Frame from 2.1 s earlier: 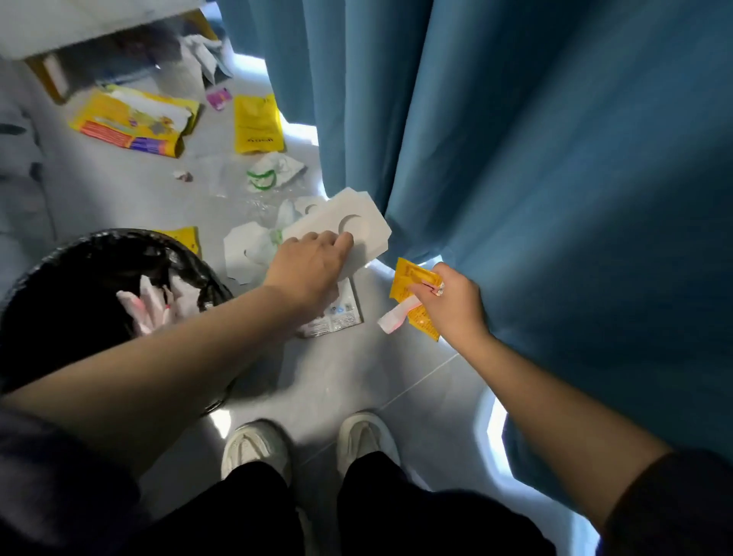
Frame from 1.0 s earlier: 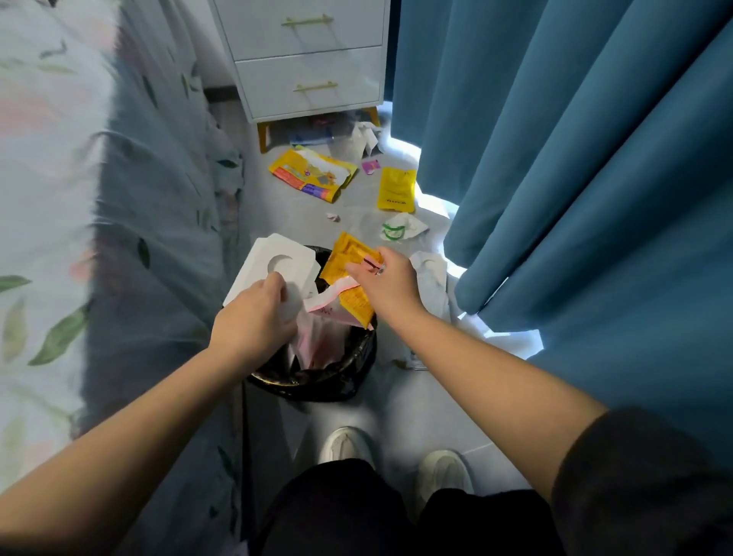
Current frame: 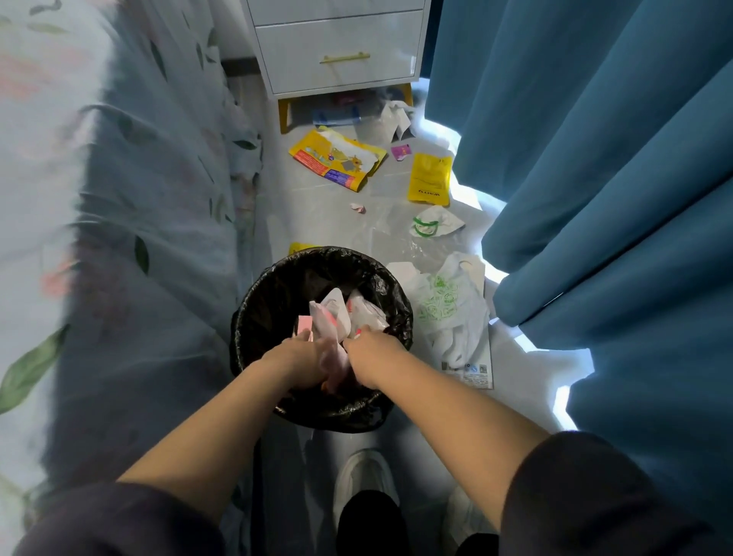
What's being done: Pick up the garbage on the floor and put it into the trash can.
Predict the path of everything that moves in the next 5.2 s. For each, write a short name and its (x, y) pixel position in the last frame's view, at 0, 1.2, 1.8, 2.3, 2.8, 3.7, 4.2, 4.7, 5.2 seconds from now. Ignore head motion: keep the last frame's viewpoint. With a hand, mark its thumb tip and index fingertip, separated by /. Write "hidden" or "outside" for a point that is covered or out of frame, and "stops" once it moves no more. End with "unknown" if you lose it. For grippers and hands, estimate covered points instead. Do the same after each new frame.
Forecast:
white plastic bag with green print: (447, 307) (447, 307) (459, 295) (450, 315) (486, 285) (350, 245) (290, 288) (317, 315) (333, 327)
white packet with barcode: (471, 365) (471, 365) (471, 365) (465, 372) (521, 344) (441, 312) (342, 325) (364, 346) hidden
left hand: (327, 362)/(330, 331) (430, 300)/(432, 254) (460, 331)/(454, 296) (438, 321)/(442, 312) (473, 285)/(477, 284) (314, 258)/(330, 246) (259, 307)/(276, 295) (298, 335)/(311, 308) (347, 368)/(354, 331)
right hand: (369, 369)/(350, 338) (488, 322)/(469, 282) (499, 360)/(490, 324) (476, 353)/(484, 353) (535, 321)/(538, 325) (473, 300)/(483, 303) (355, 315)/(374, 323) (387, 306)/(385, 290) (388, 316)/(385, 273)

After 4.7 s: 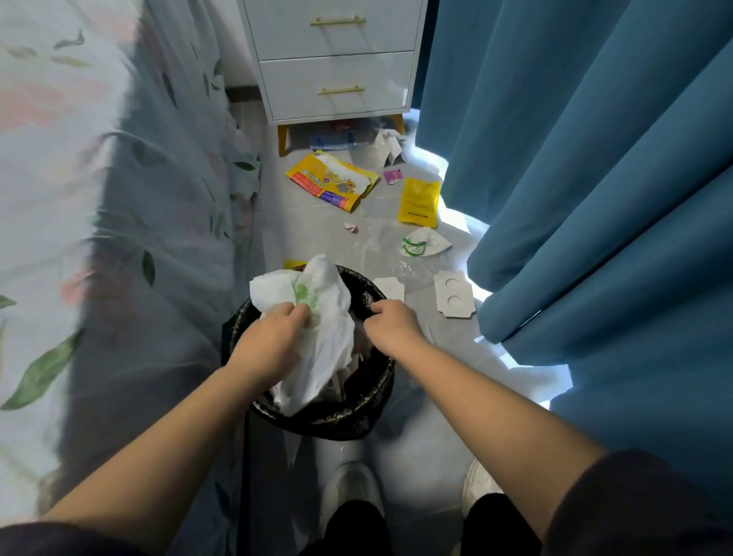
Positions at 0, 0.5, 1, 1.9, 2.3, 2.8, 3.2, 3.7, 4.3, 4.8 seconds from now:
white plastic bag with green print: (309, 327) (323, 341) (330, 341) (565, 362) stops
trash can with black liner: (309, 353) (309, 353) (309, 353) (321, 354) (432, 330) (539, 370) (564, 382) stops
left hand: (290, 346)/(303, 321) (336, 380)/(344, 344) (339, 359)/(339, 323) (347, 385)/(349, 320) (392, 322)/(398, 291) (477, 341)/(483, 325) (514, 345)/(518, 328) (434, 328)/(427, 292) (359, 328)/(353, 309) (345, 309)/(342, 282)
right hand: (375, 320)/(373, 305) (376, 330)/(374, 290) (381, 330)/(371, 292) (406, 330)/(384, 293) (543, 327)/(509, 279) (650, 391)/(625, 338) (666, 408)/(647, 360) (539, 340)/(532, 304) (426, 353)/(427, 328) (416, 354)/(435, 326)

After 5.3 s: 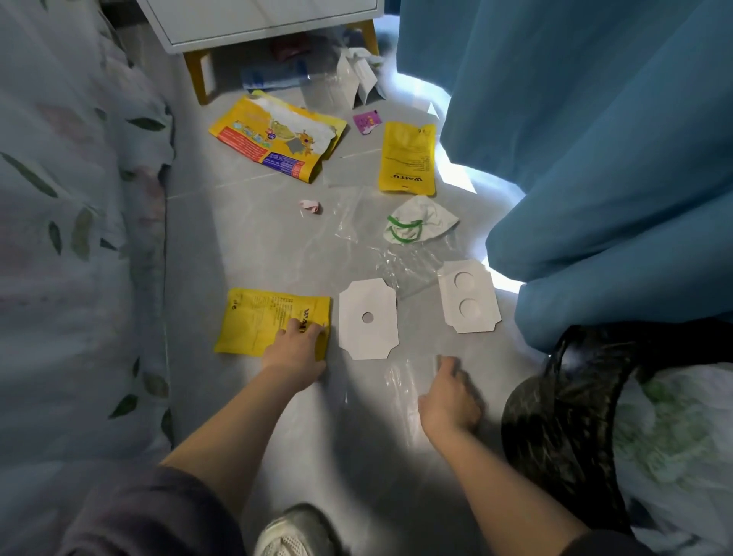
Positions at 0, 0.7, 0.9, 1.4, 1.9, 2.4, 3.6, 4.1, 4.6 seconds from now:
yellow WAITU pouch: (273, 323) (290, 348) (284, 359) (285, 377) (414, 396) (720, 481) (665, 457) (671, 419) (671, 419)
small clear plastic pouch: (415, 395) (406, 353) (393, 347) (409, 359) (562, 386) outside outside outside outside
left hand: (320, 359)/(321, 326) (283, 348)/(284, 307) (280, 354)/(270, 327) (281, 356)/(270, 341) (419, 371)/(398, 353) (716, 431)/(699, 414) (655, 463)/(656, 409) (532, 422)/(553, 339) (402, 301)/(406, 246)
right hand: (434, 389)/(447, 364) (418, 348)/(423, 356) (400, 342)/(403, 347) (411, 342)/(413, 341) (583, 375)/(572, 361) outside (709, 495)/(712, 410) (673, 459)/(667, 360) (522, 298)/(512, 253)

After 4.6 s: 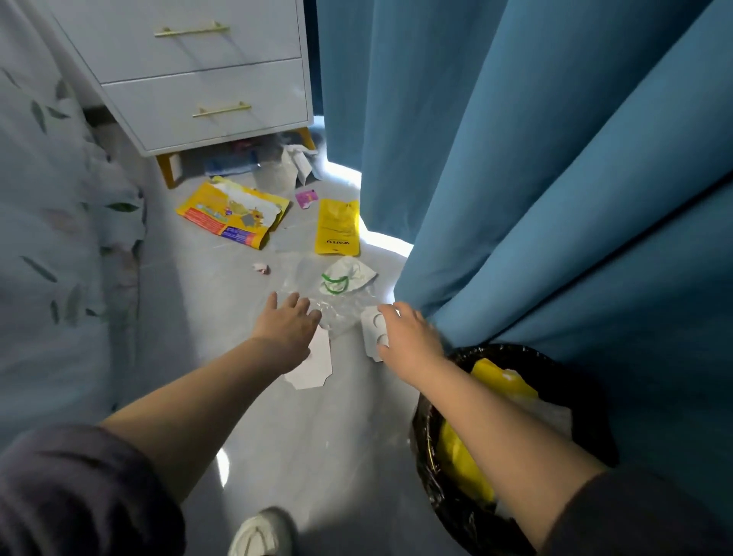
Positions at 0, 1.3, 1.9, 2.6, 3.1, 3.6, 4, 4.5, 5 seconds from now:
trash can with black liner: (513, 445) (513, 445) (513, 445) (513, 445) (513, 445) (513, 445) (498, 453) (393, 382) (428, 349)
white card with one hole: (309, 359) (306, 360) (279, 319) (418, 359) (486, 415) (474, 421) (406, 298) stops
white card with two circles: (377, 331) (378, 322) (359, 307) (475, 371) (525, 433) (522, 445) (460, 338) stops
left hand: (311, 343)/(316, 305) (307, 353)/(296, 320) (269, 296)/(269, 288) (416, 321)/(412, 320) (477, 384)/(492, 363) (451, 413)/(459, 405) (429, 380)/(462, 363) (363, 308)/(392, 291) (373, 289)/(396, 255)
right hand: (384, 336)/(380, 307) (364, 337)/(382, 308) (336, 326)/(362, 284) (443, 395)/(483, 336) (503, 444)/(552, 398) (518, 448)/(519, 413) (569, 461)/(576, 425) (492, 392)/(484, 366) (487, 340)/(495, 318)

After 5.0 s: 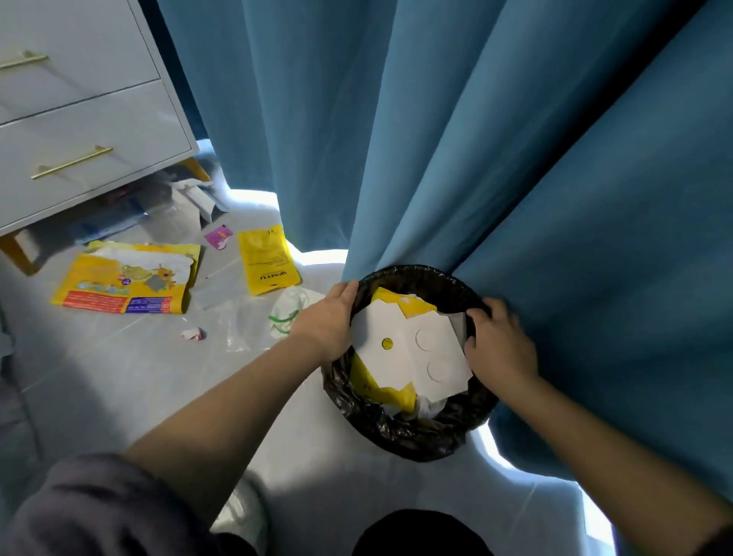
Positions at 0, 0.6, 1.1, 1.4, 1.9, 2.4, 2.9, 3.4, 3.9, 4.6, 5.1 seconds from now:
white face mask with green straps: (292, 311) (292, 311) (292, 311) (292, 311) (292, 311) (286, 308) (282, 317) (285, 288) (284, 286) (290, 218) (369, 225)
small pink crumpled scrap: (192, 334) (192, 334) (192, 334) (192, 334) (192, 334) (192, 334) (214, 321) (235, 308) (233, 313) (209, 241) (278, 202)
clear plastic bag: (299, 352) (299, 352) (299, 352) (299, 352) (299, 352) (299, 352) (299, 352) (299, 352) (270, 326) (248, 251) (322, 227)
left hand: (342, 324)/(353, 277) (199, 292)/(199, 267) (179, 284)/(183, 267) (174, 292)/(177, 274) (156, 290)/(159, 274) (188, 329)/(189, 300) (200, 328)/(206, 324) (234, 305)/(234, 304) (231, 313)/(225, 311) (215, 247)/(204, 237) (285, 210)/(272, 204)
right hand: (474, 335)/(472, 310) (265, 287)/(259, 269) (306, 294)/(304, 276) (292, 305)/(291, 278) (275, 301)/(284, 256) (282, 330)/(298, 281) (291, 310)/(289, 300) (286, 289)/(292, 279) (285, 288)/(289, 275) (289, 229)/(294, 210) (361, 240)/(371, 218)

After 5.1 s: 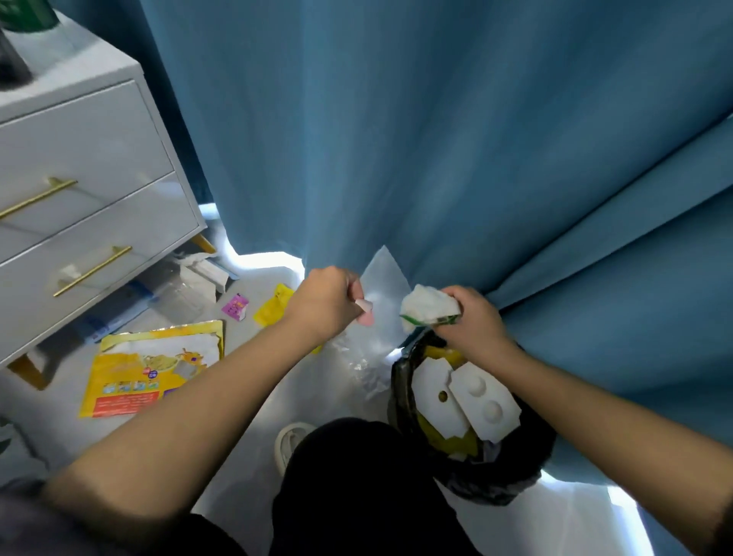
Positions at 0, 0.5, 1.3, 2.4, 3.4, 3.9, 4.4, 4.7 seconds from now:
white face mask with green straps: (429, 306) (487, 369) (465, 386) hidden hidden hidden hidden (449, 398)
small pink crumpled scrap: (364, 311) (437, 379) hidden hidden hidden hidden hidden (420, 393)
clear plastic bag: (378, 307) (456, 399) (457, 417) hidden hidden hidden hidden (449, 420)
yellow WAITU pouch: (278, 307) (278, 307) (278, 307) (278, 307) (288, 303) (287, 324) (277, 319) (328, 285)
clear plastic film: (276, 396) (276, 396) (276, 396) (276, 396) (258, 350) (260, 361) (252, 335) (275, 300)
left hand: (365, 313)/(357, 312) (438, 382)/(434, 370) (445, 404)/(426, 391) (239, 368)/(222, 337) (221, 350)/(219, 355) (222, 351)/(220, 357) (213, 335)/(212, 339) (237, 292)/(233, 297)
right hand: (431, 324)/(433, 302) (490, 389)/(494, 365) (455, 411)/(453, 380) (329, 348)/(324, 318) (301, 338)/(313, 307) (299, 353)/(312, 315) (306, 318)/(292, 298) (358, 297)/(351, 281)

